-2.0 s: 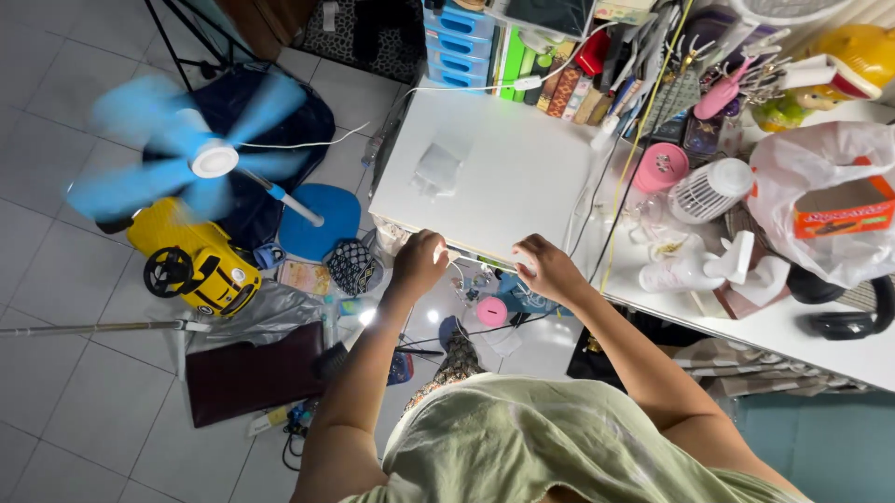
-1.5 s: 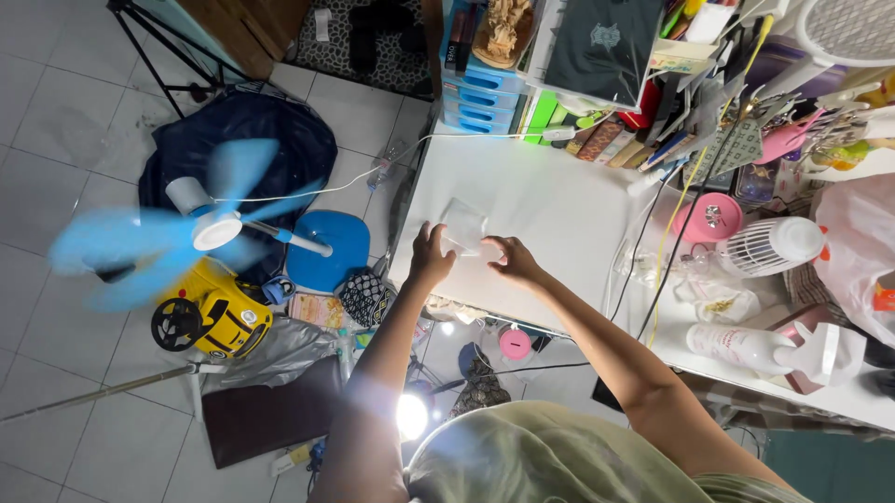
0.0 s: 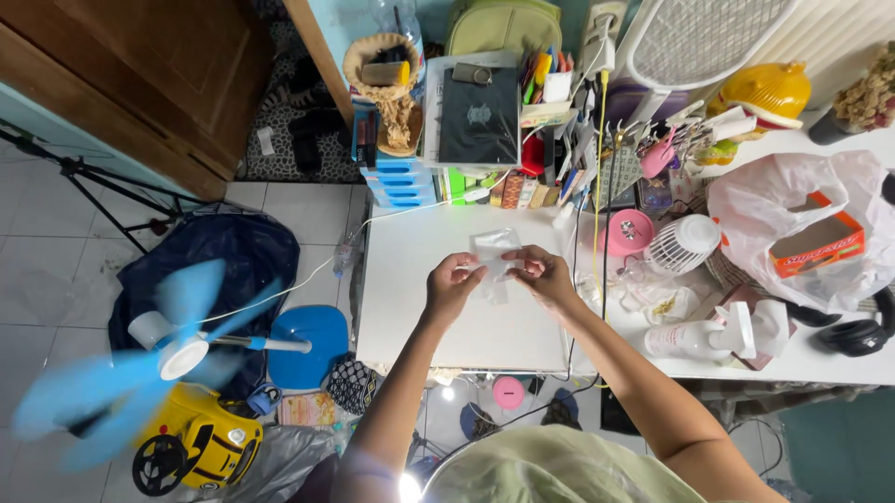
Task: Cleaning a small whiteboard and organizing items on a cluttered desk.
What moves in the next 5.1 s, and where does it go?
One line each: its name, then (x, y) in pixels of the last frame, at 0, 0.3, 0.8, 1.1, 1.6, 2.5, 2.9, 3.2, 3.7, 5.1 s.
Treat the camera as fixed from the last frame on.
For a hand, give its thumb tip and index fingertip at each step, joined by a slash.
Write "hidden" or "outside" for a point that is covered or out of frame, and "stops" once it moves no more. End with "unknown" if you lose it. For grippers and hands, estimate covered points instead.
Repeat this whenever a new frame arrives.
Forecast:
small clear plastic bag: (494, 256) (501, 191) (474, 102) (470, 101) (480, 99) stops
white spray bottle: (695, 337) (695, 337) (695, 337) (695, 337) (695, 337) (694, 312) (686, 306) (675, 305) (518, 295) (454, 285)
left hand: (484, 271)/(477, 260) (490, 211)/(480, 195) (464, 126)/(457, 112) (460, 126)/(450, 106) (536, 189)/(538, 181) (679, 344)/(679, 292) (689, 337)/(678, 292) (689, 348)/(664, 299) (538, 313)/(512, 293) (463, 298)/(450, 284)
right hand: (510, 272)/(506, 258) (517, 212)/(510, 194) (496, 128)/(492, 102) (491, 130)/(491, 94) (564, 197)/(562, 176) (721, 329)/(761, 284) (704, 308)/(728, 273) (687, 295)/(696, 269) (509, 262)/(505, 252) (443, 248)/(443, 248)

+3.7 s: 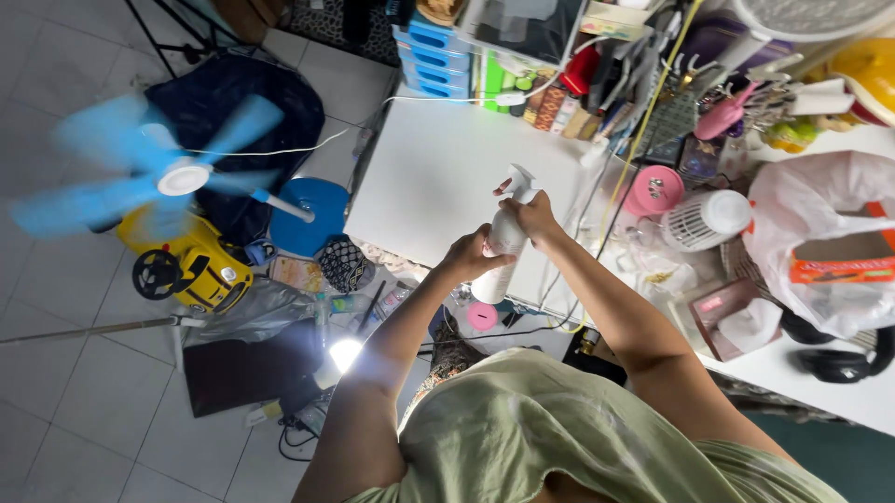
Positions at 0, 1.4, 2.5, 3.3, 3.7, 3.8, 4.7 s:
white spray bottle: (503, 240) (438, 209) (499, 247) (486, 284) (443, 300) (443, 304) (529, 321)
left hand: (515, 261)/(497, 236) (447, 227)/(441, 211) (504, 266)/(496, 244) (489, 302)/(480, 278) (447, 318)/(442, 290) (446, 324)/(443, 296) (518, 334)/(521, 317)
right hand: (503, 202)/(501, 191) (443, 171)/(444, 171) (512, 208)/(512, 200) (489, 245)/(486, 239) (430, 264)/(425, 258) (423, 271)/(423, 267) (534, 284)/(532, 279)

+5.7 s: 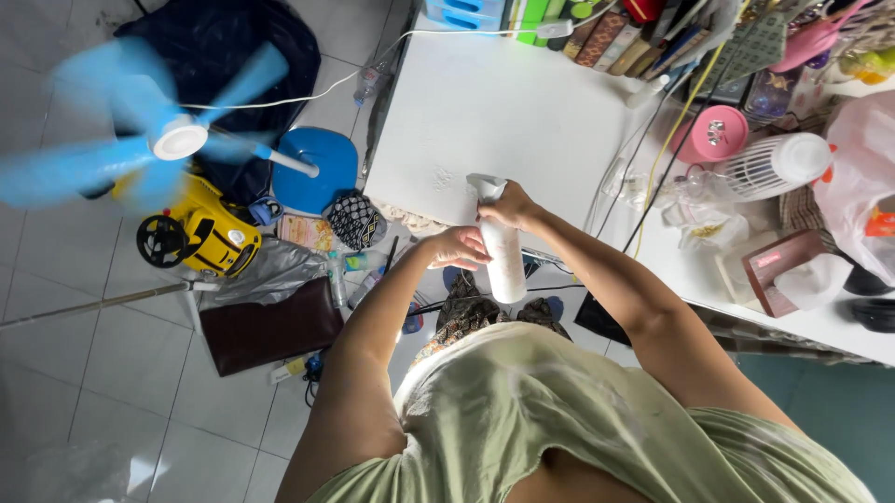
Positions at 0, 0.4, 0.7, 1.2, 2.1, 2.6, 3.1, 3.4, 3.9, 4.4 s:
white spray bottle: (501, 246) (599, 264) (693, 266) (735, 241) (744, 244) stops
white tissue: (812, 281) (812, 281) (812, 281) (812, 281) (846, 253) outside outside (847, 260) (889, 269) outside
pinkish-brown tissue box: (789, 274) (789, 274) (789, 274) (789, 274) (789, 274) (807, 254) (838, 257) (856, 244) (874, 271) (813, 272)
left hand: (490, 264)/(492, 247) (570, 273)/(571, 259) (636, 277)/(644, 249) (694, 261)/(704, 216) (717, 304)/(717, 293) (788, 314)/(819, 284) (821, 285)/(840, 231) (851, 283)/(880, 231) (846, 283)/outside (808, 309)/(831, 256)
right hand: (478, 211)/(477, 202) (593, 225)/(591, 212) (689, 236)/(699, 217) (743, 233)/(772, 204) (813, 272)/(836, 246) outside (815, 286)/(847, 264) (778, 235)/(817, 230) (862, 273)/(863, 266) outside

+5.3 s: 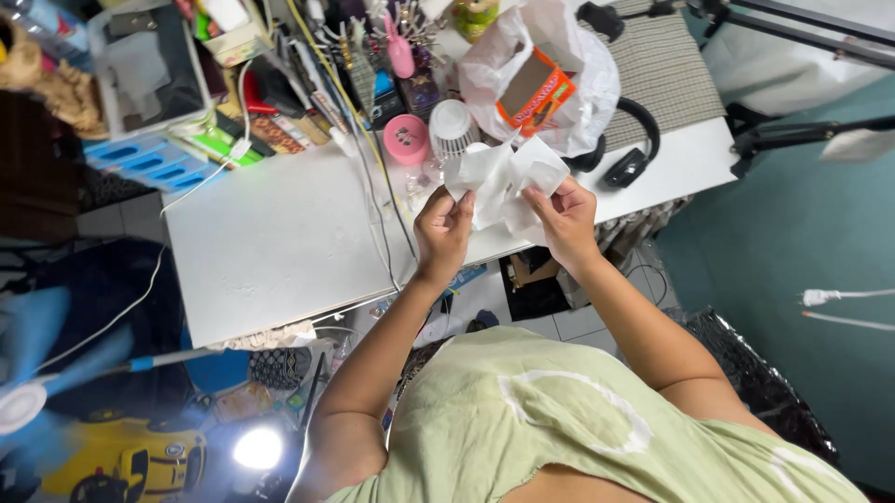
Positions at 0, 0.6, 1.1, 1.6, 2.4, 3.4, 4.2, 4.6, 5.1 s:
white tissue: (505, 182) (302, 227) (230, 239) (189, 203) (141, 216) (171, 217) (118, 230) (131, 288) (138, 319)
white fan cord with inline switch: (239, 148) (239, 148) (239, 148) (239, 148) (239, 148) (239, 148) (239, 148) (239, 148) (192, 356)
left hand: (472, 198)/(475, 196) (335, 252)/(329, 249) (257, 254)/(252, 244) (182, 312)/(169, 302) (186, 321)/(186, 320) (183, 322)/(183, 319) (190, 321)/(188, 318) (180, 323)/(184, 321) (148, 347)/(162, 330)
right hand: (528, 193)/(527, 178) (339, 253)/(323, 232) (271, 253)/(243, 237) (246, 226)/(212, 207) (175, 235)/(153, 209) (215, 233)/(191, 209) (156, 251)/(131, 223) (180, 311)/(149, 287) (197, 328)/(153, 313)

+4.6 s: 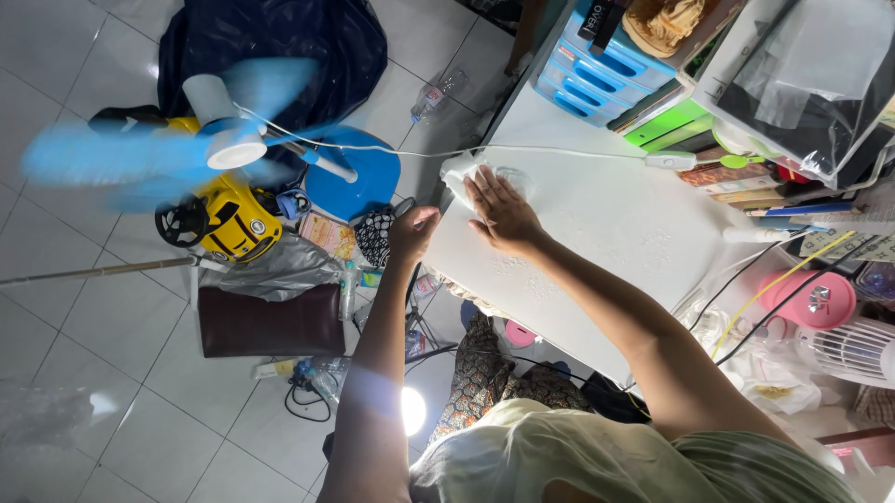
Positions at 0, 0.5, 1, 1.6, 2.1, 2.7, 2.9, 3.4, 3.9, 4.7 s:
white tissue: (473, 179) (455, 219) (548, 236) stops
white fan cord with inline switch: (670, 161) (434, 262) (461, 258) (496, 235) (496, 233) (493, 246) (493, 233) (525, 205) (565, 126) (518, 44)
left hand: (439, 214)/(437, 209) (408, 217)/(423, 207) (394, 224)/(414, 234) (426, 236)/(465, 217) (427, 234)/(467, 226) (415, 220)/(452, 237) (409, 218)/(455, 217) (469, 189)/(520, 186) (549, 136)/(561, 112) (532, 32)/(547, 29)
right hand: (468, 221)/(467, 177) (466, 248)/(456, 208) (525, 259)/(525, 214) (594, 258)/(595, 243) (650, 261)/(654, 256) (637, 232)/(645, 230) (641, 229)/(647, 222) (672, 248)/(681, 219) (829, 181)/(839, 140) (870, 46)/(885, 1)

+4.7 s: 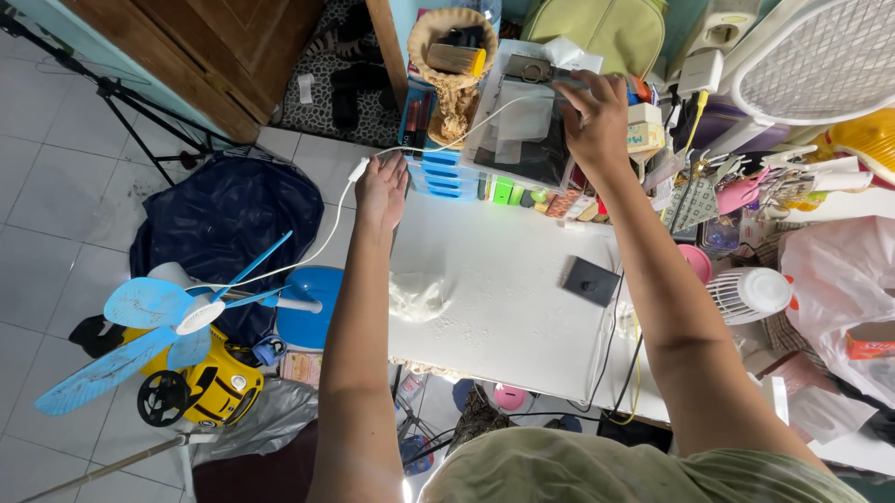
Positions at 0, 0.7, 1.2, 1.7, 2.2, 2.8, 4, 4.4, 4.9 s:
white fan cord with inline switch: (358, 170) (347, 168) (358, 187) (362, 193) (361, 204) (374, 180) stops
small flat black box: (592, 282) (592, 282) (592, 282) (592, 282) (592, 282) (584, 277) (614, 234) (613, 202) (609, 187)
left hand: (371, 158)/(388, 151) (369, 141)/(382, 136) (394, 152)/(397, 154) (388, 155)/(397, 168) (377, 159)/(392, 175) (534, 271)/(531, 275) (589, 219)/(587, 203) (599, 204)/(587, 189) (584, 194)/(591, 196)
right hand: (569, 108)/(555, 83) (577, 92)/(566, 79) (543, 126)/(541, 90) (535, 127)/(534, 96) (545, 138)/(552, 106) (589, 282)/(599, 254) (614, 251)/(643, 224) (607, 219)/(630, 197) (605, 196)/(629, 191)

